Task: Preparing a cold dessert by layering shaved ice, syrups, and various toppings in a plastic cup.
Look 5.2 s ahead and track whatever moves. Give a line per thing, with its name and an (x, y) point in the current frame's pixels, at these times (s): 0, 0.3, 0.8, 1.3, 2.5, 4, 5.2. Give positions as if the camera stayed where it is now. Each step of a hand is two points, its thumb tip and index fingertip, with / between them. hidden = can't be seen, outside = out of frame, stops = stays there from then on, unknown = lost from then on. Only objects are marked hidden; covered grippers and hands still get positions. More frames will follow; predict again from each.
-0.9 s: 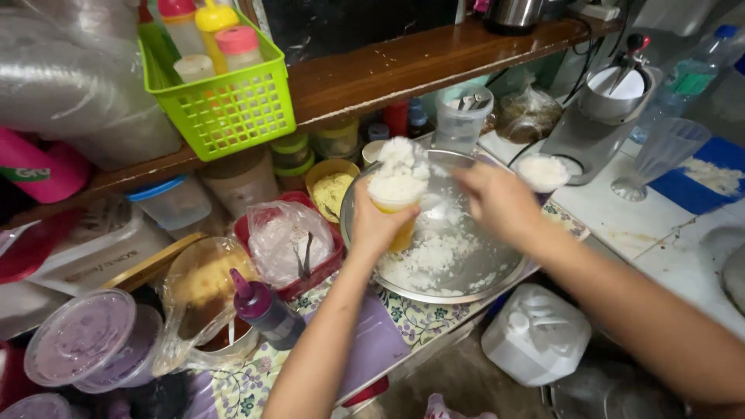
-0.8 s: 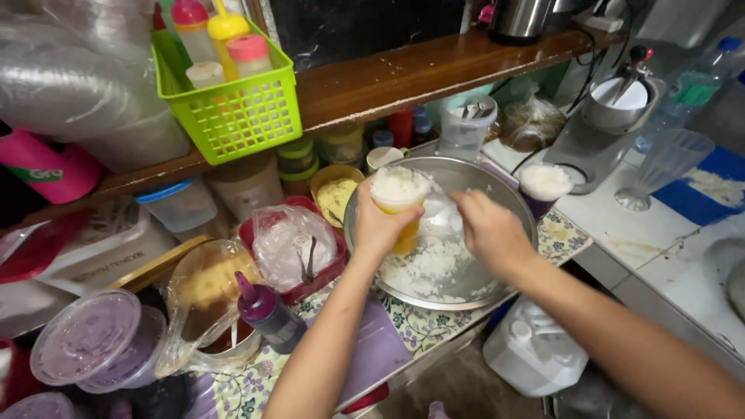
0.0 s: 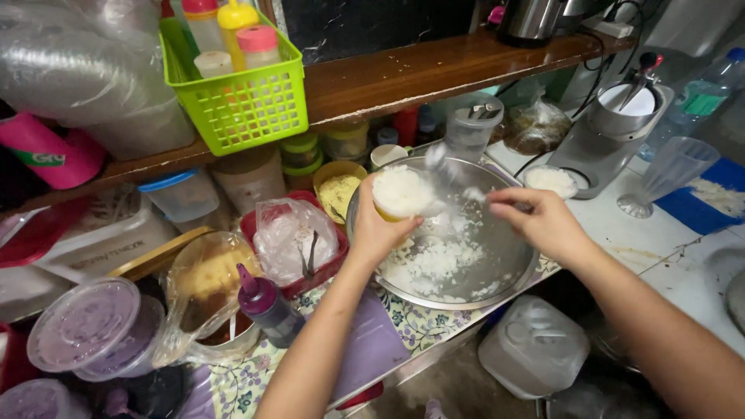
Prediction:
plastic cup of yellow dessert topped with shaved ice: (402, 198) (412, 212) (408, 211) (405, 220) (384, 207) (389, 209) (393, 210)
metal spoon: (468, 192) (446, 206) (437, 205) (452, 194) (451, 163) (439, 201) (448, 269)
left hand: (421, 216)/(380, 175) (433, 233)/(397, 183) (425, 236)/(393, 188) (421, 240)/(389, 191) (403, 222)/(362, 186) (416, 233)/(379, 189) (416, 218)/(369, 184)
right hand: (498, 207)/(491, 194) (479, 218)/(466, 205) (474, 215)/(456, 204) (489, 199)/(469, 191) (474, 181)/(466, 170) (476, 199)/(464, 189) (473, 280)/(467, 272)

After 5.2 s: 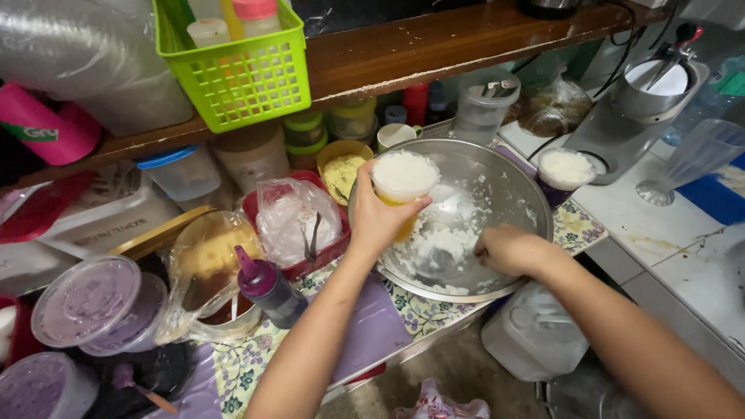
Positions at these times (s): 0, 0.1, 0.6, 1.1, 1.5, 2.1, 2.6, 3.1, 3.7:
plastic cup of yellow dessert topped with shaved ice: (404, 190) (407, 189) (445, 208) (474, 236) (329, 320) (289, 289) (315, 285) (310, 324) (324, 368)
metal spoon: (459, 253) (455, 251) (412, 262) stops
left hand: (428, 199)/(379, 161) (428, 200)/(380, 162) (446, 222)/(418, 170) (387, 230)/(385, 195) (278, 259)/(283, 246) (301, 362)/(294, 339) (342, 303)/(281, 279) (339, 335)/(296, 312) (335, 407)/(321, 336)
right hand: (483, 264)/(477, 257) (475, 259)/(471, 252) (437, 241)/(449, 197) (457, 277)/(461, 231) (331, 361)/(336, 311) (350, 338)/(361, 292) (319, 397)/(324, 343) (300, 407)/(321, 340) (364, 337)/(337, 281)

